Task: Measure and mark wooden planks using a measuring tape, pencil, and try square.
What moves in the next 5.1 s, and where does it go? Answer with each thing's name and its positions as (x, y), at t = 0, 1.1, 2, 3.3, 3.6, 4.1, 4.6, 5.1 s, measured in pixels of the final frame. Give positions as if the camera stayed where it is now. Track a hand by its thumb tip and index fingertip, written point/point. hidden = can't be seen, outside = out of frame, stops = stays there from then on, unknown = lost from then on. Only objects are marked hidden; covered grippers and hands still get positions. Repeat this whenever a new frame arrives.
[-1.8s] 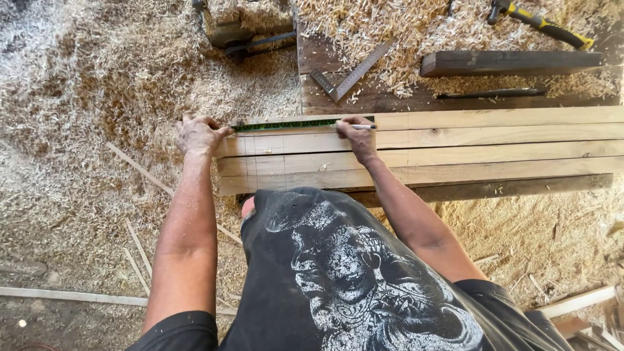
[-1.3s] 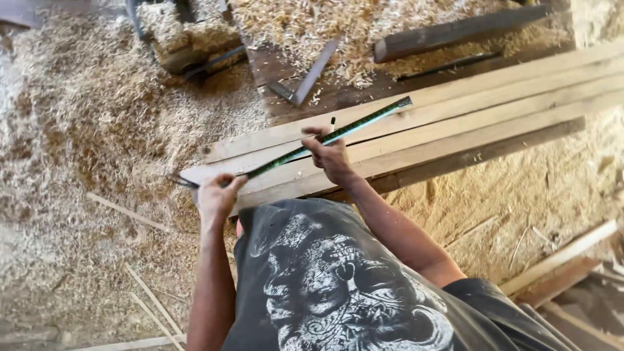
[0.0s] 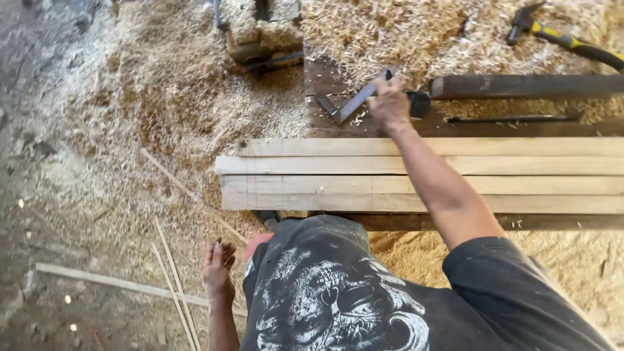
white pencil with dark end: (388, 75) hidden (364, 227) (364, 228) (364, 228) (366, 231) (372, 223) (374, 190)
metal try square: (357, 101) (276, 302) (349, 219) (349, 219) (349, 219) (351, 219) (356, 224) (358, 217)
left hand: (216, 244)/(219, 237) (270, 284)/(287, 276) (337, 262)/(330, 216) (334, 268)/(342, 217) (335, 270)/(342, 218) (333, 267)/(342, 217) (329, 265)/(344, 216) (330, 255)/(351, 216)
right hand: (372, 97)/(372, 82) (325, 282)/(316, 270) (351, 233)/(349, 232) (350, 235)/(350, 236) (351, 236)/(350, 237) (349, 237)/(351, 239) (360, 224)/(357, 238) (368, 185)/(368, 177)

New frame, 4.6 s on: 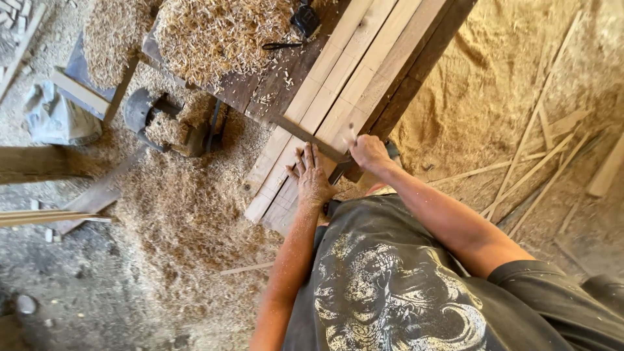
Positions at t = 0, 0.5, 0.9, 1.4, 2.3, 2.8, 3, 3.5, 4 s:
white pencil with dark end: (351, 134) (315, 107) (314, 106) (327, 117) (357, 139) (367, 138) (357, 145) (331, 163) (384, 130)
metal try square: (318, 143) (317, 136) (320, 134) (322, 134) (325, 135) (325, 129) (313, 144) (267, 155) (267, 159)
left hand: (335, 192)/(312, 146) (330, 184)/(318, 142) (334, 184)/(321, 140) (339, 182)/(321, 138) (340, 183)/(317, 132) (339, 179)/(317, 131) (339, 166)/(297, 142) (270, 177)/(257, 166) (268, 163)/(263, 156)
right hand: (340, 142)/(350, 155) (305, 107)/(304, 102) (305, 108)/(301, 102) (317, 118)/(315, 115) (348, 141)/(345, 138) (358, 145)/(360, 152) (340, 157)/(343, 161) (325, 177)/(331, 180) (368, 127)/(364, 136)

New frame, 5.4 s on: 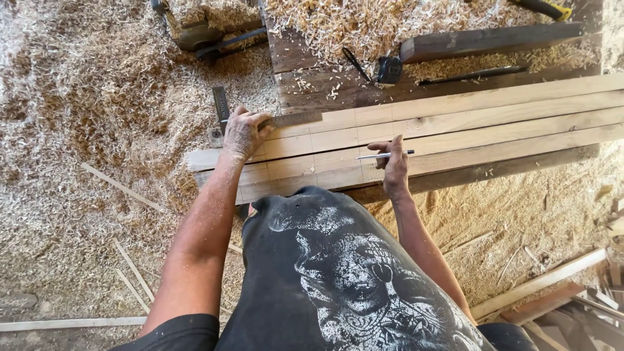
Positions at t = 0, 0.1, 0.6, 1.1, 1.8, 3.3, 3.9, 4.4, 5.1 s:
white pencil with dark end: (385, 155) (384, 149) (338, 130) (336, 131) (319, 141) (313, 141) hidden hidden (328, 170)
metal try square: (273, 122) (274, 119) (274, 122) (274, 121) (277, 122) (277, 122) (262, 110) (285, 137) (307, 133)
left hand: (272, 127)/(270, 116) (272, 127)/(270, 115) (270, 128)/(270, 118) (270, 128)/(270, 117) (272, 128)/(272, 118) (274, 128)/(273, 117) (262, 102)/(255, 97) (288, 140)/(279, 136) (296, 186)/(307, 138)
right hand: (403, 138)/(372, 149) (399, 131)/(370, 145) (328, 123)/(328, 116) (327, 128)/(327, 121) (312, 137)/(307, 130) (305, 138)/(303, 128) (308, 153)/(305, 155) (298, 167)/(294, 168) (313, 166)/(312, 166)

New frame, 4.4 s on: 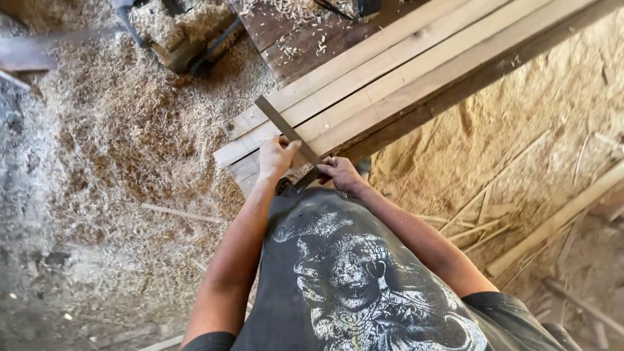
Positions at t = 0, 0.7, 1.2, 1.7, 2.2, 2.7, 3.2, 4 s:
white pencil with dark end: hidden (348, 157) (348, 158) (348, 148) (335, 97) (348, 114) (327, 103) (341, 132)
metal try square: (296, 142) (315, 131) (315, 132) (317, 135) stops
left hand: (300, 144)/(291, 144) (322, 183)/(315, 136) (321, 183)/(312, 135) (320, 184)/(311, 136) (324, 188)/(315, 137) (320, 187)/(315, 136) stops
right hand: (318, 165)/(316, 168) (332, 159)/(332, 160) (334, 160)/(333, 161) (340, 149)/(344, 166) (324, 93)/(320, 89) (341, 111)/(336, 108) (316, 98)/(314, 95) (334, 132)/(330, 129)

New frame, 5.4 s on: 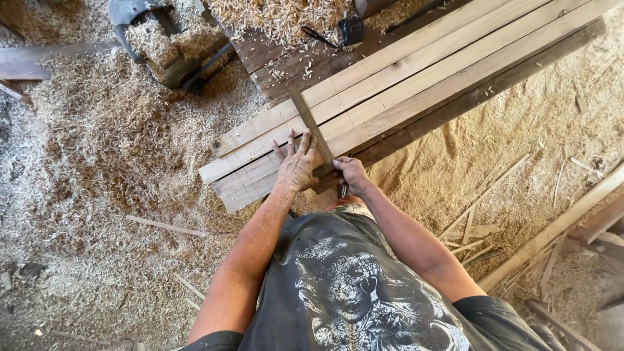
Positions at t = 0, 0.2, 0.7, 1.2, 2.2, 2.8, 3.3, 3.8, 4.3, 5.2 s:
white pencil with dark end: (343, 189) (343, 190) (346, 187) (347, 152) (331, 116) (356, 152) (358, 148) (331, 100) (322, 73) (369, 159)
metal try square: (316, 135) (316, 134) (319, 133) (320, 134) (318, 136) (327, 135) (326, 133) (324, 128) (328, 130) (321, 120)
left hand: (315, 185)/(312, 136) (314, 187)/(313, 137) (317, 186)/(315, 137) (316, 185)/(315, 136) (316, 185)/(316, 138) (324, 184)/(322, 135) (322, 179)/(322, 133) (323, 176)/(320, 127) (323, 182)/(324, 136) (322, 167)/(320, 153)
right hand: (333, 161)/(330, 164) (334, 161)/(332, 164) (337, 160)/(334, 162) (339, 148)/(349, 168) (324, 114)/(321, 111) (352, 150)/(347, 147) (352, 144)/(352, 149) (326, 102)/(331, 109) (313, 72)/(313, 69) (371, 163)/(366, 159)

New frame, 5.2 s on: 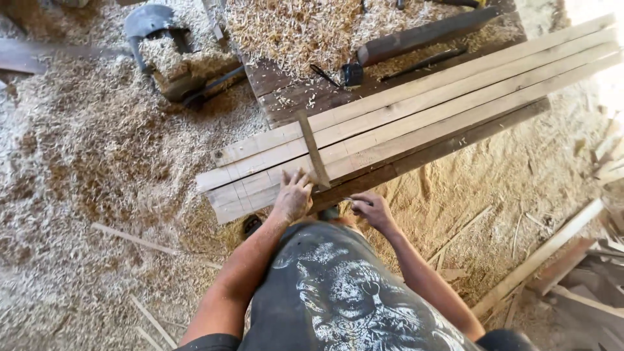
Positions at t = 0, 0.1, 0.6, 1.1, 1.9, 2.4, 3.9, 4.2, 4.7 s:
white pencil with dark end: (353, 200) (363, 203) (357, 128) (335, 123) (329, 127) (335, 129) stops
metal try square: (315, 156) (317, 155) (149, 219) hidden hidden hidden hidden hidden hidden
left hand: (308, 199)/(308, 186) (309, 199)/(310, 187) (195, 222)/(186, 224) (239, 297)/(239, 301) (271, 261)/(277, 267) (270, 258)/(275, 268) (269, 260)/(273, 267) (269, 261)/(274, 265) (275, 260)/(278, 267)
right hand: (354, 204)/(350, 199) (362, 204)/(358, 200) (352, 136)/(355, 126) (328, 142)/(330, 126) (325, 147)/(324, 132) (328, 147)/(328, 133) (332, 144)/(328, 130) stops

